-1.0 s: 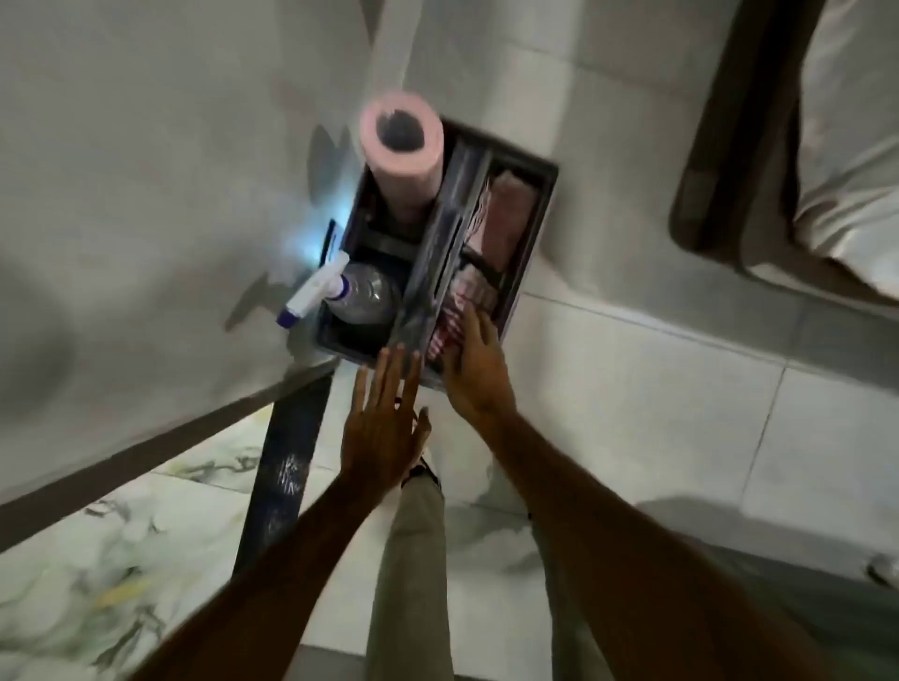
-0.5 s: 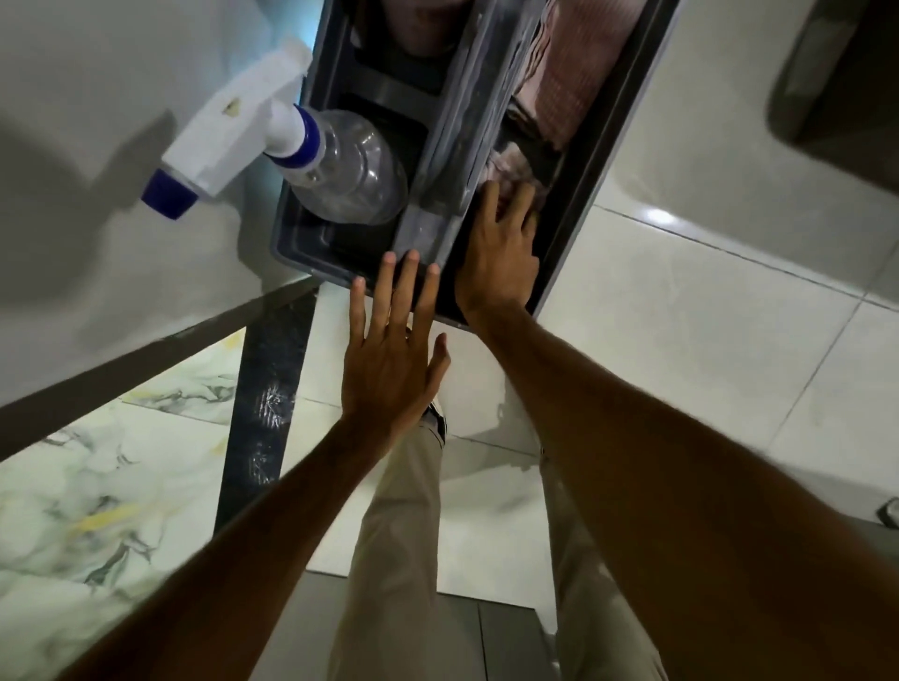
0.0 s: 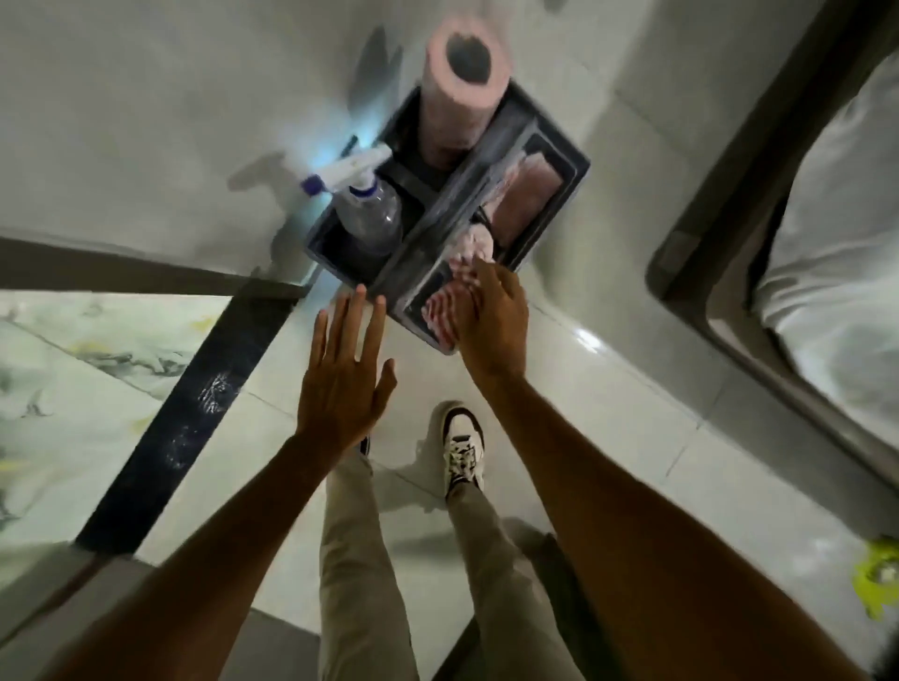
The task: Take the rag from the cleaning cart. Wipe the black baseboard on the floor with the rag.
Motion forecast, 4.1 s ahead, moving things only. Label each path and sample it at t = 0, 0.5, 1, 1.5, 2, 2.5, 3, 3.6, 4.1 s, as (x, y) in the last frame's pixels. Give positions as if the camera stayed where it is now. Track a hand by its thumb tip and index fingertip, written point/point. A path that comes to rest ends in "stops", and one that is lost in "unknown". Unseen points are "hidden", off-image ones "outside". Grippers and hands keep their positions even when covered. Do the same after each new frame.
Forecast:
red and white checkered rag: (458, 284) (233, 461) (188, 453) (254, 350) (248, 344) (268, 339) (243, 368) (219, 373) (215, 398)
left hand: (391, 352)/(373, 300) (267, 542)/(220, 504) (220, 560)/(185, 538) (280, 430)/(255, 412) (277, 425)/(253, 406) (274, 424)/(249, 408) (263, 438)/(235, 429) (249, 464)/(221, 457) (233, 484)/(207, 480)
right hand: (459, 292)/(477, 261) (234, 467)/(231, 416) (179, 455)/(184, 431) (246, 347)/(245, 327) (262, 368)/(245, 348) (273, 357)/(262, 336) (254, 385)/(239, 368) (231, 390)/(214, 372) (229, 414)/(210, 399)

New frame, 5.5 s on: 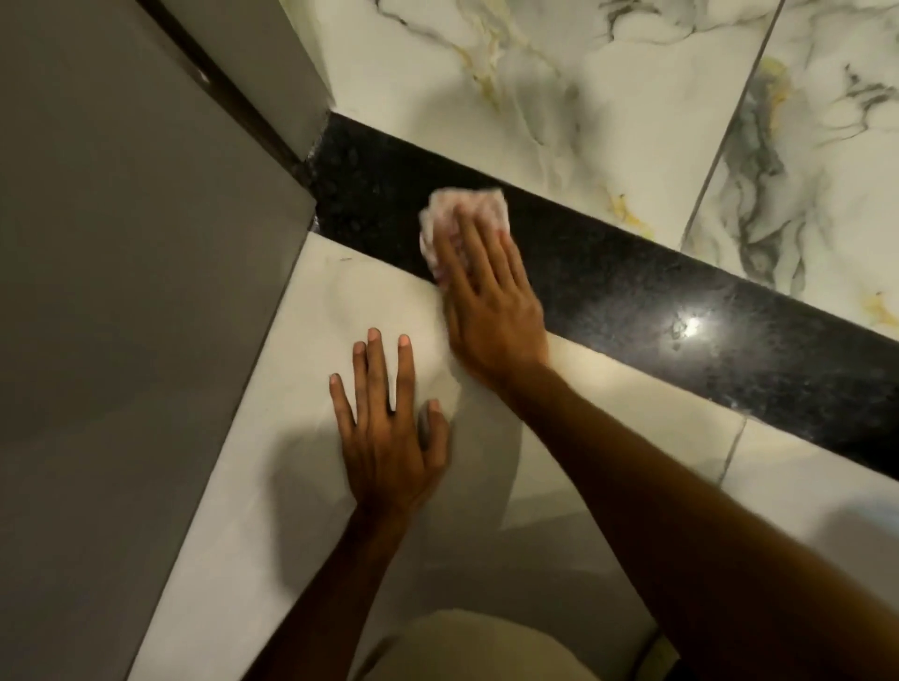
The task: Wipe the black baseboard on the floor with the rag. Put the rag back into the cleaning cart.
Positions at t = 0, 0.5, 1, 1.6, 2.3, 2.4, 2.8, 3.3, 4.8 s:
red and white checkered rag: (464, 227) (375, 220) (354, 218) (523, 324) outside outside outside outside hidden
left hand: (429, 396)/(394, 341) (407, 387)/(356, 345) (408, 384)/(353, 344) (449, 413)/(420, 359) (635, 453)/(654, 390) (642, 455)/(662, 392) (670, 466)/(695, 404) (673, 472)/(701, 409) unknown
right hand: (453, 284)/(457, 220) (388, 278)/(365, 216) (365, 278)/(344, 212) (518, 387)/(514, 326) outside (850, 369)/outside outside (884, 388)/outside unknown

